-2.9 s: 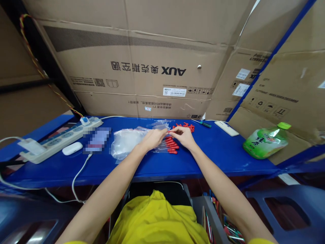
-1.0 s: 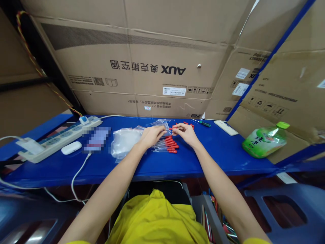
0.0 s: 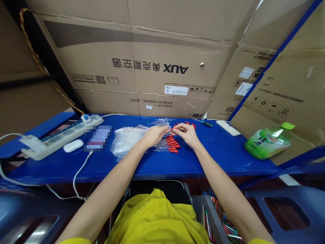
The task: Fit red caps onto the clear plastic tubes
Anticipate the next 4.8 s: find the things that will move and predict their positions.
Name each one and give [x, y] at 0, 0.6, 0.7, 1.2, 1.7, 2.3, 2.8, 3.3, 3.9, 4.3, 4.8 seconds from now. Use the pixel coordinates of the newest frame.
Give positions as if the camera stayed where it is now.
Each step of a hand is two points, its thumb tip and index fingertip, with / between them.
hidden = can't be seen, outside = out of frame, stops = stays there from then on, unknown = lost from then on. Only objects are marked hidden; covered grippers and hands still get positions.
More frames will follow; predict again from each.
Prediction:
red cap: [173, 129] [173, 128] [173, 128] [173, 129] [172, 130] [172, 132] [172, 131] [171, 134] stops
clear plastic tube: [167, 130] [168, 129] [168, 129] [167, 130] [167, 130] [167, 132] [166, 132] [163, 135] [162, 137] [162, 139] hidden
left hand: [169, 131]/[167, 135] [169, 129]/[169, 131] [169, 129]/[169, 132] [169, 131]/[166, 135] [169, 131]/[167, 135] [170, 132]/[166, 137] [170, 131]/[167, 136] [161, 134]/[162, 135] [162, 134]/[162, 135] [169, 131]/[170, 130] [165, 128]/[167, 129]
right hand: [173, 130]/[174, 130] [174, 128]/[174, 128] [174, 129]/[175, 128] [173, 130]/[174, 130] [173, 130]/[174, 130] [173, 132]/[173, 132] [172, 132]/[172, 131] [171, 133]/[169, 134] [175, 135]/[174, 135] [172, 131]/[173, 131] [197, 125]/[195, 120]

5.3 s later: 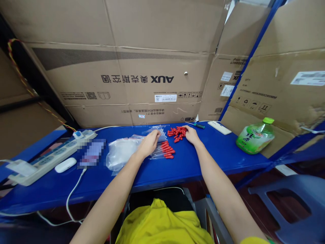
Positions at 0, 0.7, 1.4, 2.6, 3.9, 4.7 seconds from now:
red cap: hidden [179, 127] [181, 126] [164, 133] [164, 136] [164, 138]
right hand: [187, 133]/[180, 128] [182, 130]/[177, 127] [184, 124]/[181, 123] [164, 136]/[165, 134] [164, 138]/[167, 137] [164, 141]/[166, 139]

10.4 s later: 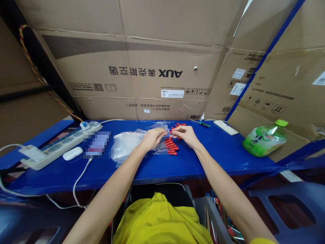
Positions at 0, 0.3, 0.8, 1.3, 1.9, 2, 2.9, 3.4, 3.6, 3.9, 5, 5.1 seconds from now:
red cap: [171, 132] [171, 133] [171, 137] [168, 139] stops
clear plastic tube: [166, 134] [165, 134] [162, 138] [160, 140] hidden hidden hidden hidden hidden hidden hidden hidden
red cap: [192, 129] [192, 129] [192, 129] [192, 129] [192, 129] [192, 129] [191, 122] [170, 129] [170, 131] stops
left hand: [167, 133]/[167, 136] [165, 132]/[163, 137] [161, 137]/[162, 138] [161, 137]/[162, 138] [166, 132]/[168, 133] [165, 131]/[166, 132] [165, 131]/[165, 133] [165, 130]/[165, 133] [166, 130]/[165, 134] [166, 131]/[166, 136] [166, 134]/[166, 137] [166, 134]/[165, 137]
right hand: [172, 133]/[172, 132] [171, 133]/[171, 133] [172, 135]/[170, 135] [172, 136]/[172, 136] [171, 131]/[170, 130] [175, 128]/[173, 127] [191, 125]/[191, 122] [170, 130]/[170, 130] [170, 131]/[169, 131] stops

